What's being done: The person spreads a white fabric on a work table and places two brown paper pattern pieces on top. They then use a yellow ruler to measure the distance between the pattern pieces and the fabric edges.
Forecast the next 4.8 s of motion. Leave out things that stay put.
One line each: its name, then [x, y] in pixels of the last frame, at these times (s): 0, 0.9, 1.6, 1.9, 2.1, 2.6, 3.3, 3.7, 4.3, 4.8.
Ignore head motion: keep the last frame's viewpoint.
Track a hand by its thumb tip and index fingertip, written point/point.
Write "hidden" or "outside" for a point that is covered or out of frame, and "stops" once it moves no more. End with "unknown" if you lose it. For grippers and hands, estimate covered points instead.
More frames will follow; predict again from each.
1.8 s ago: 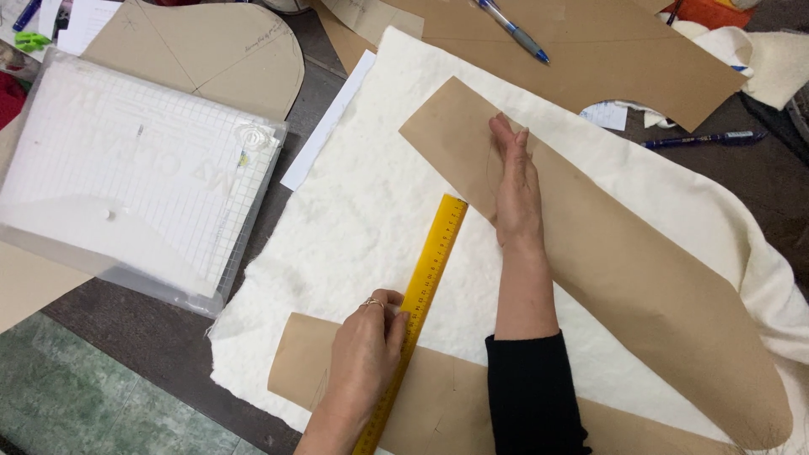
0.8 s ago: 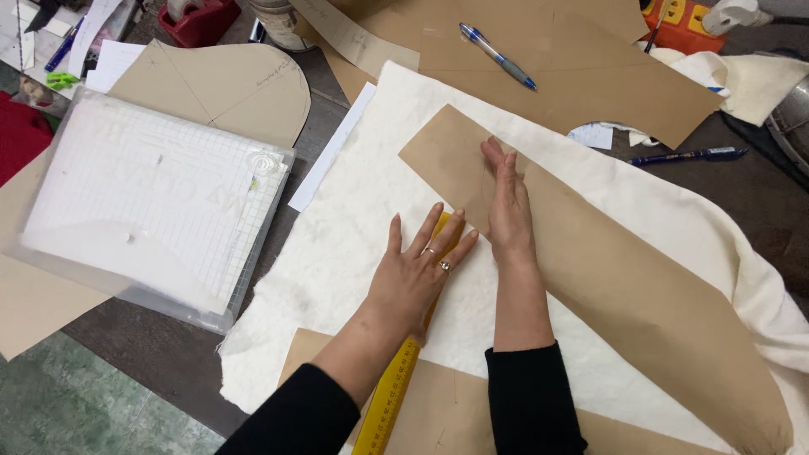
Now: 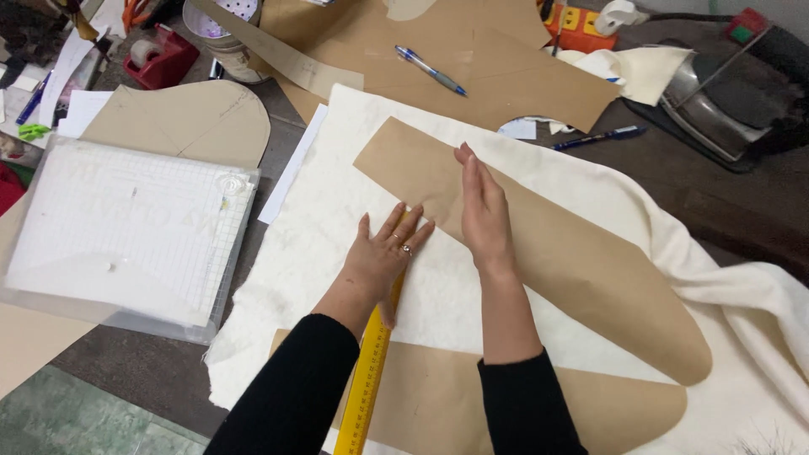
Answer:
long yellow ruler: [374, 348] [366, 369] stops
left hand: [371, 303]/[435, 223] [372, 320]/[429, 231] [373, 321]/[430, 233] [381, 336]/[420, 237] [388, 339]/[396, 253] [382, 330]/[382, 311] [383, 331]/[382, 306] [392, 336]/[381, 305] stops
right hand: [475, 159]/[457, 148] [480, 323]/[507, 281] stops

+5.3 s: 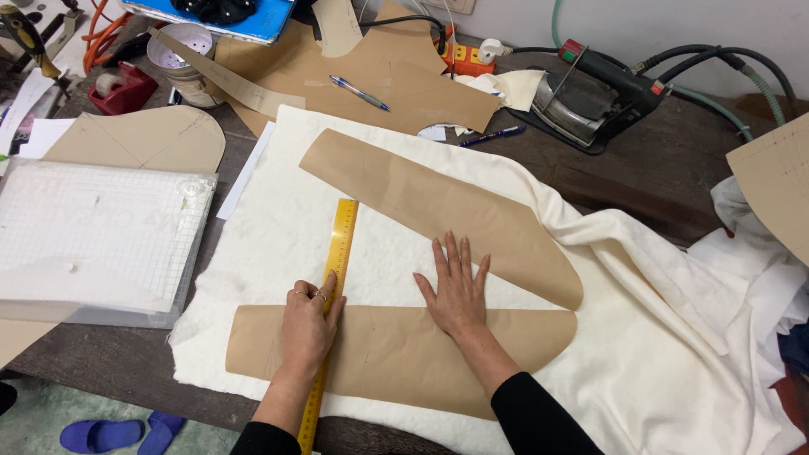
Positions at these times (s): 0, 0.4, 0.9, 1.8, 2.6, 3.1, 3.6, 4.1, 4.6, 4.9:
long yellow ruler: [325, 330] [325, 330] [325, 330] [325, 330] [325, 326] [326, 327] [324, 328] [322, 291] [341, 268] [341, 282]
left hand: [342, 300]/[332, 274] [341, 300]/[332, 274] [342, 300]/[332, 274] [335, 310]/[333, 278] [331, 309]/[328, 306] [320, 337]/[323, 312] [328, 355]/[303, 331] [319, 289]/[316, 282] [333, 261]/[331, 258] [341, 267]/[335, 263]

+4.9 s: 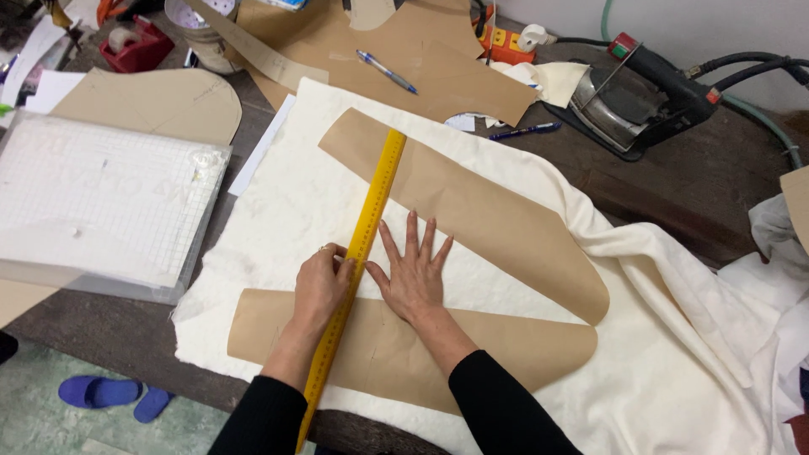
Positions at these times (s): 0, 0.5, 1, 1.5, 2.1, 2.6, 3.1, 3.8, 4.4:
left hand: [351, 262]/[344, 256] [351, 264]/[343, 261] [352, 266]/[344, 264] [351, 265]/[342, 264] [351, 264]/[344, 262] [347, 265]/[344, 261] [348, 265]/[344, 262] [367, 250]/[341, 258] [374, 247]/[339, 255]

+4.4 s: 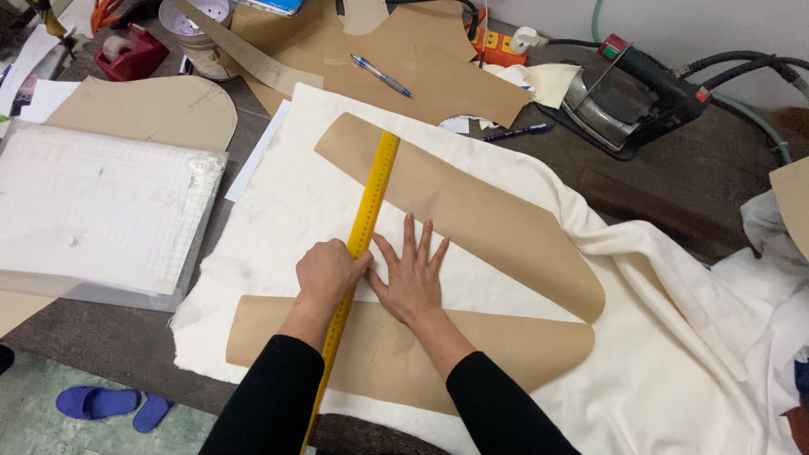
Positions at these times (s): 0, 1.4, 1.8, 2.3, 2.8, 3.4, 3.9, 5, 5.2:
long yellow ruler: [350, 274] [349, 275] [350, 275] [308, 280] [125, 291] [116, 288] stops
left hand: [371, 248]/[336, 257] [371, 249]/[335, 257] [369, 249]/[335, 259] [312, 250]/[309, 259] [129, 269]/[118, 271] [257, 283]/[242, 252] [345, 351]/[325, 303] stops

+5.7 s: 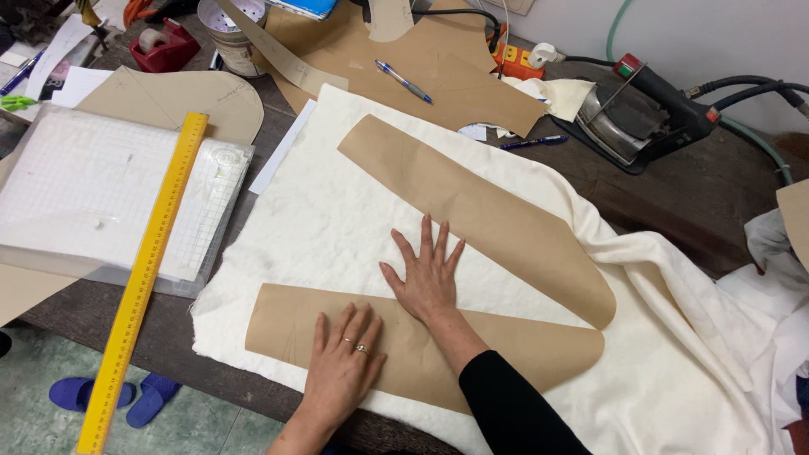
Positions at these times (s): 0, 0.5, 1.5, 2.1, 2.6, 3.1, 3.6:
long yellow ruler: [144, 272] [144, 272] [144, 274] [131, 254] [220, 106] [248, 71] [251, 76]
left hand: [385, 355]/[378, 317] [389, 360]/[388, 318] [166, 288]/[128, 278] [130, 251]/[126, 250] [252, 124]/[243, 127] [286, 108]/[275, 96] [285, 107]/[277, 95]
right hand: [384, 264]/[396, 229] [384, 265]/[399, 228] [383, 262]/[419, 223] [382, 258]/[419, 217] [383, 255]/[417, 214] stops

